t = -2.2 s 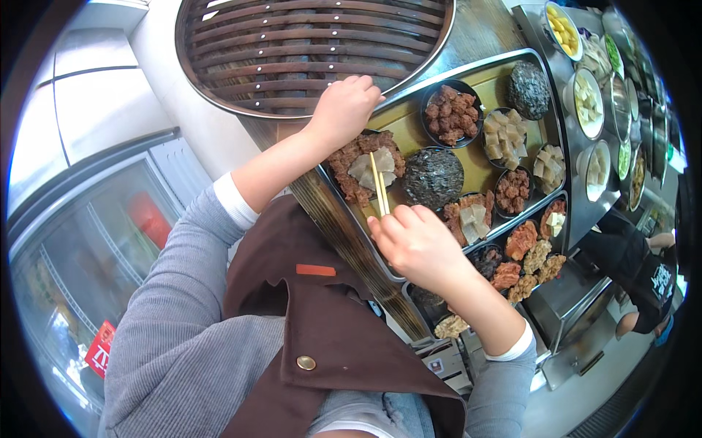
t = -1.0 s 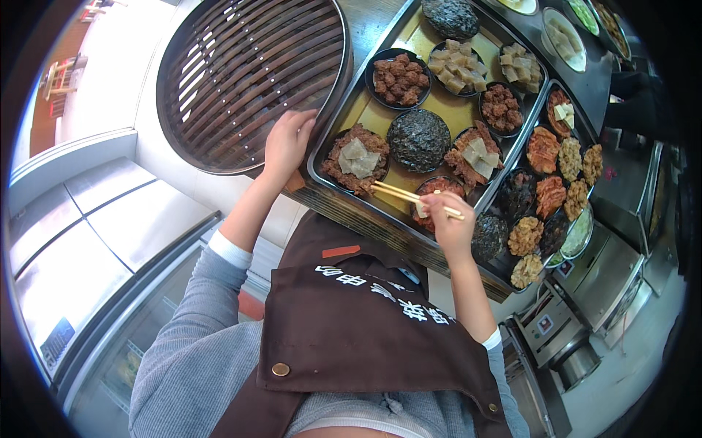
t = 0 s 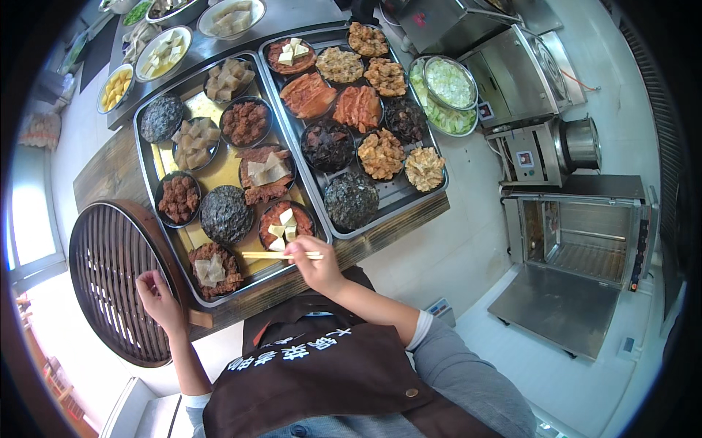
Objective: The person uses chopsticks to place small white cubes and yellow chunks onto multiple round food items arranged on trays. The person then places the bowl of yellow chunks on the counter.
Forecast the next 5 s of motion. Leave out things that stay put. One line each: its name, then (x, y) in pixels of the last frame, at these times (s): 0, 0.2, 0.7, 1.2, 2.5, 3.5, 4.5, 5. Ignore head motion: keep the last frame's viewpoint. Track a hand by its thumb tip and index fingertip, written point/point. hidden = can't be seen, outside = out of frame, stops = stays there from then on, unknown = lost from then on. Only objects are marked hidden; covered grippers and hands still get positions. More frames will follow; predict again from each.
pair of wooden chopsticks: (281, 255) (325, 230) (382, 175) (354, 141) (173, 45) (166, 41) (334, 68) (228, 35)
white tofu cube: hidden hidden hidden hidden hidden (157, 63) (308, 85) (300, 88)
left hand: (154, 273)/(156, 275) (170, 290)/(204, 297) (598, 291)/(641, 244) (521, 144)/(534, 78) (175, 282)/(173, 282) (175, 282)/(175, 283) (167, 279)/(167, 281) (172, 281)/(174, 283)
right hand: (291, 246)/(289, 254) (346, 221)/(335, 229) (409, 163)/(394, 174) (382, 125)/(367, 139) (168, 49)/(168, 47) (162, 34)/(168, 31) (333, 51)/(335, 64) (236, 23)/(231, 24)

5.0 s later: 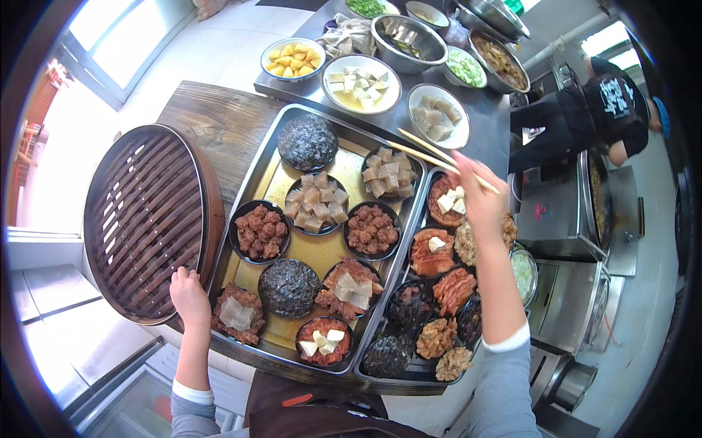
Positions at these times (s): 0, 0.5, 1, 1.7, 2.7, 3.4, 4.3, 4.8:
pair of wooden chopsticks: (444, 162) (377, 94) (395, 96) (482, 248) (453, 175) (399, 82) (468, 255) (491, 238)
white tofu cube: hidden hidden (364, 81) (460, 221) (431, 252) stops
white tofu cube: hidden hidden hidden hidden hidden (376, 83) (453, 264) (445, 279)
right hand: (462, 162)/(454, 153) (377, 87)/(376, 91) (430, 103)/(410, 101) (516, 264)/(499, 261) (465, 184)/(464, 172) (400, 75)/(401, 76) (473, 242)/(471, 251) (497, 226)/(493, 232)

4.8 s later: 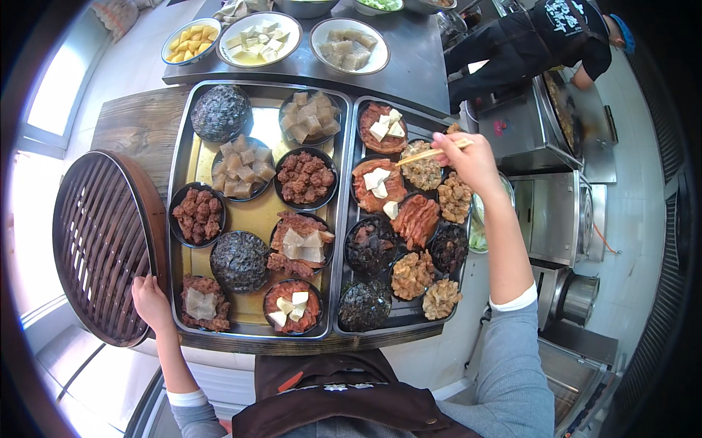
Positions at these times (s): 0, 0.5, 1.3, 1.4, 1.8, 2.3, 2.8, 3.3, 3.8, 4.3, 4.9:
pair of wooden chopsticks: (432, 152) (421, 225) (423, 203) (420, 205) (436, 210) (438, 154) (270, 48) (245, 31) (265, 22) (383, 63) (445, 205)
white tofu cube: (391, 209) (391, 209) (389, 184) stops
white tofu cube: hidden hidden hidden hidden hidden hidden hidden hidden (235, 42) (327, 59) (420, 219)
right hand: (435, 137)/(434, 147) (421, 224)/(422, 216) (443, 203)/(429, 204) (435, 207)/(426, 206) (454, 213)/(444, 210) (469, 162)/(450, 159) (261, 52)/(257, 47) (236, 36)/(238, 32) outside/(277, 7) (419, 55)/(403, 62) (455, 180)/(452, 194)

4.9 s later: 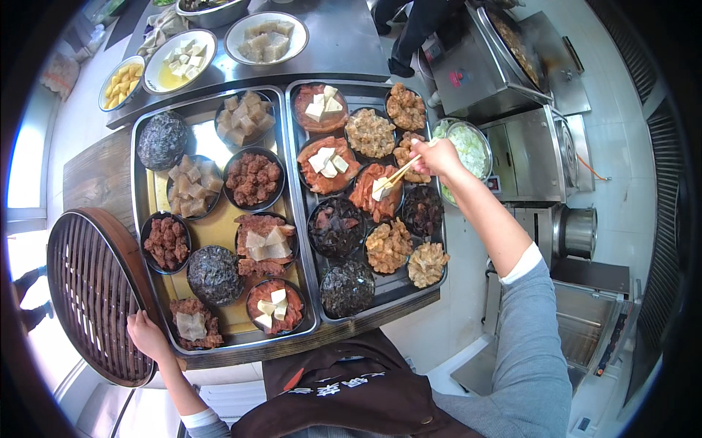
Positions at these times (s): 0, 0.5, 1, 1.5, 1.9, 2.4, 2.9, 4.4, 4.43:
pair of wooden chopsticks: (406, 168) (323, 55) (206, 45) (211, 45) (272, 25) (425, 216) (435, 211) (423, 176) (429, 190)
white tofu cube: hidden hidden hidden (196, 59) (223, 29) (392, 200) stops
white tofu cube: hidden hidden hidden hidden hidden hidden hidden (382, 149) (391, 165)
right hand: (410, 140)/(411, 155) (339, 38)/(331, 40) (209, 46)/(208, 40) (208, 48)/(216, 44) (294, 6)/(283, 19) (444, 213)/(433, 216) (446, 212)/(441, 206) (454, 175)/(434, 178) (454, 186)/(435, 188)

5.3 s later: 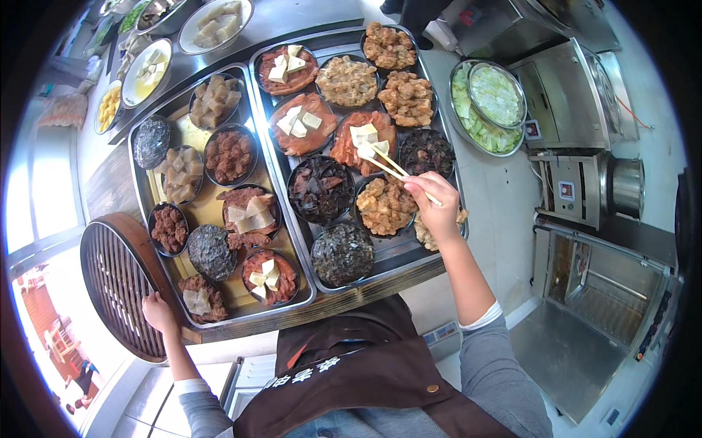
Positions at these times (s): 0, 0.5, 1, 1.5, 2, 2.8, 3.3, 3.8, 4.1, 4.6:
pair of wooden chopsticks: (404, 176) (414, 170) (345, 97) (324, 157) (295, 169) (244, 226) (224, 208) (258, 135) (232, 214) (240, 151)
blue-rimmed bowl of yellow chunks: (109, 107) (109, 107) (109, 107) (113, 106) (111, 139) (199, 269) (208, 253) (201, 255) (200, 253) (195, 253)
yellow potato chunk: hidden hidden hidden hidden hidden hidden (211, 222) (244, 154) (219, 168) (219, 168)
yellow potato chunk: hidden hidden hidden hidden hidden hidden hidden hidden (216, 239) (196, 186)
left hand: (156, 293)/(155, 296) (161, 294)/(160, 295) (149, 271)/(141, 280) (116, 120)/(122, 115) (118, 154)/(120, 148) (229, 295)/(220, 272) (237, 287)/(226, 263) (229, 288)/(216, 264) (225, 285)/(217, 259) (223, 284)/(215, 259)
right hand: (404, 186)/(405, 178) (430, 175)/(427, 174) (404, 95)/(379, 97) (378, 141)/(352, 150) (353, 156)/(324, 166) (260, 189)/(260, 208) (216, 220)/(221, 207) (248, 148)/(255, 142) (225, 228)/(221, 213) (232, 180)/(231, 171)

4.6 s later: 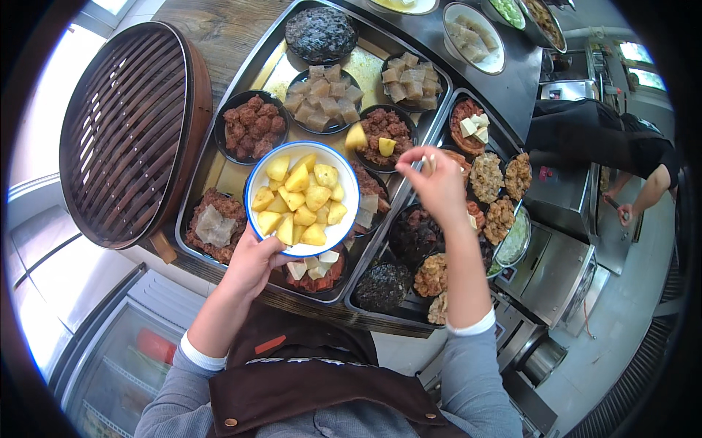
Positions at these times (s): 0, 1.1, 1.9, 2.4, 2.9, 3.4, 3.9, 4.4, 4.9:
pair of wooden chopsticks: (428, 165) (429, 134) (427, 142) (427, 140) (439, 148) (444, 154) (368, 183) (363, 194) (417, 191)
blue-rimmed bowl of yellow chunks: (302, 199) (297, 203) (304, 206) (305, 206) (298, 206) (300, 205) (318, 197) (331, 200) (314, 198)
yellow potato chunk: (386, 146) (386, 146) (413, 145) (395, 135) stops
yellow potato chunk: (355, 137) (413, 145) (379, 133) stops
yellow potato chunk: hidden hidden hidden hidden hidden hidden (322, 177) (337, 184) (400, 147)
left hand: (285, 243)/(283, 205) (280, 250)/(275, 212) (284, 251)/(281, 215) (285, 251)/(281, 214) (282, 252)/(278, 217) (288, 250)/(285, 212) (305, 238)/(299, 197) (312, 242)/(297, 191) (292, 245)/(284, 203)
right hand: (394, 173)/(398, 165) (415, 153)/(413, 138) (409, 152)/(420, 138) (401, 139)/(394, 127) (404, 137)/(399, 120) (410, 137)/(403, 130) (333, 194)/(349, 168) (330, 196)/(344, 170) (396, 146)/(412, 148)

